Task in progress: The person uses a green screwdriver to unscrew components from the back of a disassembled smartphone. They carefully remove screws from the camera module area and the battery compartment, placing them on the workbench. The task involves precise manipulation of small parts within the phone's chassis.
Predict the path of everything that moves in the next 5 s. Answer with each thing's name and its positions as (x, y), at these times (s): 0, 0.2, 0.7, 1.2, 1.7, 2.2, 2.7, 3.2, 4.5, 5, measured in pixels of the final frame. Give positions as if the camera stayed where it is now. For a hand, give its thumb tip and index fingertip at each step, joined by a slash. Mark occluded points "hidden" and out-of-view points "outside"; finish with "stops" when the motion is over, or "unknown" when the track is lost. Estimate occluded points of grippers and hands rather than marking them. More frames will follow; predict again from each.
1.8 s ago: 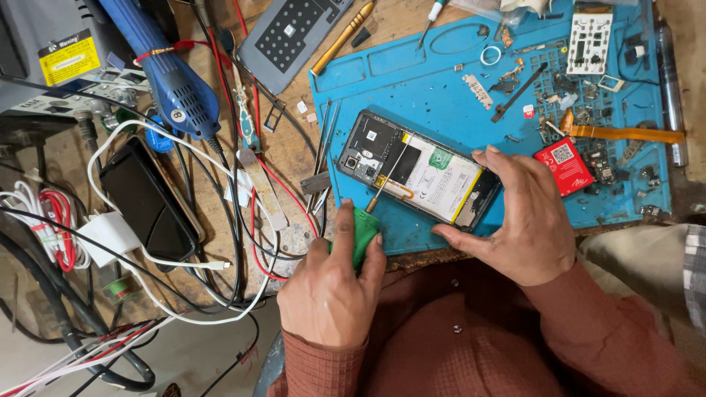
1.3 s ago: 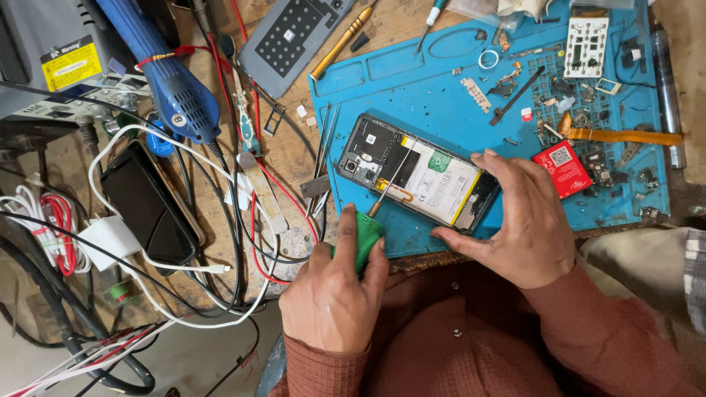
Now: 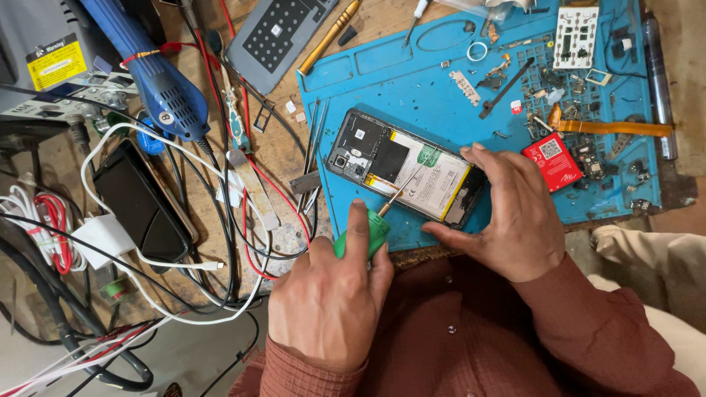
green-handled screwdriver: (377, 222) (373, 219) (374, 220) (389, 225) (394, 226) (381, 222) (390, 225) (389, 223) (399, 226) (400, 226)
left hand: (383, 252)/(358, 197) (380, 250)/(354, 195) (382, 250)/(355, 195) (396, 254)/(371, 201) (402, 259)/(377, 203) (389, 249)/(362, 198) (400, 255)/(372, 201) (397, 254)/(370, 200) (405, 259)/(380, 202) (406, 259)/(381, 202)
right hand: (433, 226)/(476, 147) (433, 226)/(476, 147) (433, 225)/(475, 146) (433, 224)/(488, 140) (432, 224)/(498, 137) stops

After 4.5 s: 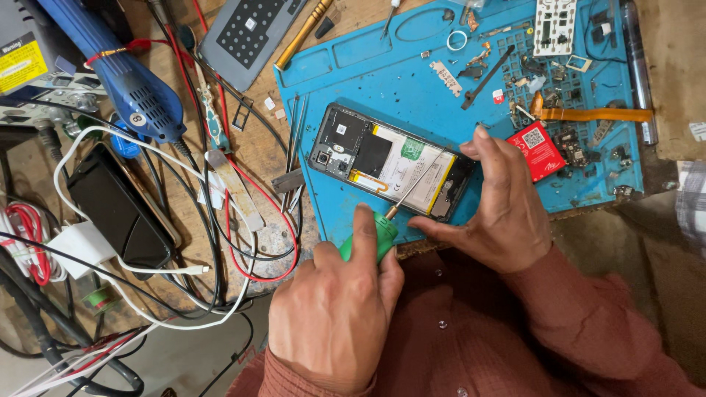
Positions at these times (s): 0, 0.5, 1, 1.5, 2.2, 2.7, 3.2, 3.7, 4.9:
green-handled screwdriver: (384, 224) (385, 224) (393, 227) (384, 222) (387, 226) (391, 223) (368, 219) (345, 212) (325, 205)
left hand: (392, 258)/(364, 201) (393, 258)/(365, 200) (401, 260)/(373, 203) (392, 255)/(362, 198) (395, 259)/(365, 204) (396, 256)/(366, 200) (378, 249)/(345, 195) (355, 245)/(320, 194) (336, 234)/(298, 187)

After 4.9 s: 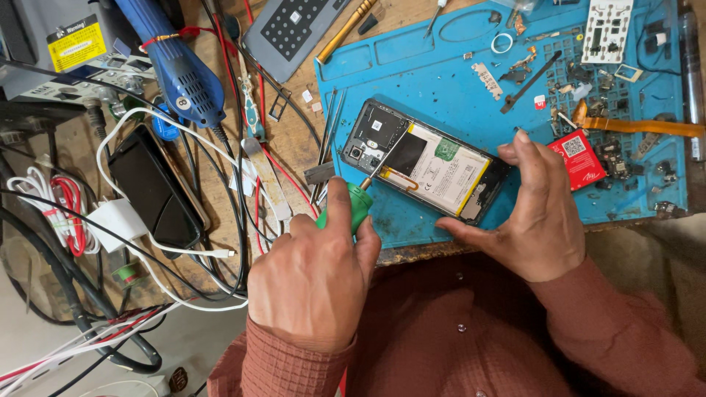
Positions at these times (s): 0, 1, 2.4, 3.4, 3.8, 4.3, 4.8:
green-handled screwdriver: (359, 195) (345, 187) (331, 179) (326, 179) (322, 178) (329, 180) (328, 181)
left hand: (367, 225)/(334, 176) (355, 217)/(322, 167) (342, 208)/(306, 165) (333, 203)/(300, 166) (333, 203)/(298, 166) (338, 205)/(304, 169) (338, 205)/(305, 168)

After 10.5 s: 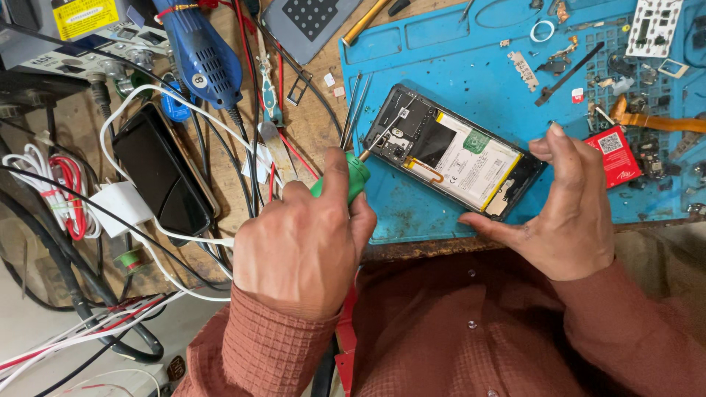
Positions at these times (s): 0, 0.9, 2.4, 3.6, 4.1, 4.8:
green-handled screwdriver: (356, 167) (347, 163) (441, 274) (428, 266) (410, 266) (349, 196)
left hand: (361, 198)/(329, 153) (356, 193)/(323, 150) (438, 311)/(428, 247) (417, 299)/(423, 252) (406, 296)/(397, 251) (354, 217)/(324, 178)
right hand: (470, 220)/(554, 129) (472, 218)/(555, 130) (608, 140)/(574, 133) (672, 90)/(668, 78) (616, 106)/(634, 87) (468, 237)/(535, 133)

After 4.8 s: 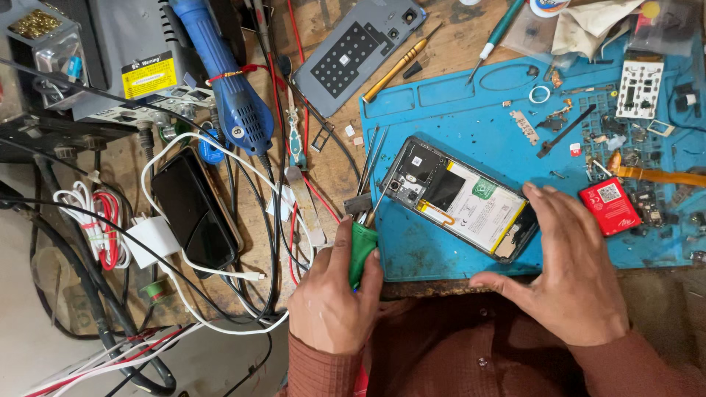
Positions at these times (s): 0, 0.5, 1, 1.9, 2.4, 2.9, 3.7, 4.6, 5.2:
green-handled screwdriver: (365, 235) (361, 224) (360, 220) (361, 219) (362, 219) (363, 217) (371, 207) (377, 211) (382, 213)
left hand: (370, 255)/(343, 219) (365, 243)/(340, 207) (363, 242)/(339, 205) (364, 240)/(341, 205) (366, 239)/(341, 201) (369, 238)/(345, 202) (375, 234)/(351, 188) (384, 240)/(359, 188) (386, 241)/(365, 190)
right hand: (476, 277)/(535, 185) (473, 257)/(528, 185) (472, 255)/(524, 186) (380, 248)/(377, 226) (390, 276)/(385, 263) (427, 269)/(424, 238) (478, 257)/(553, 188) (477, 256)/(547, 190) (476, 254)/(545, 188)

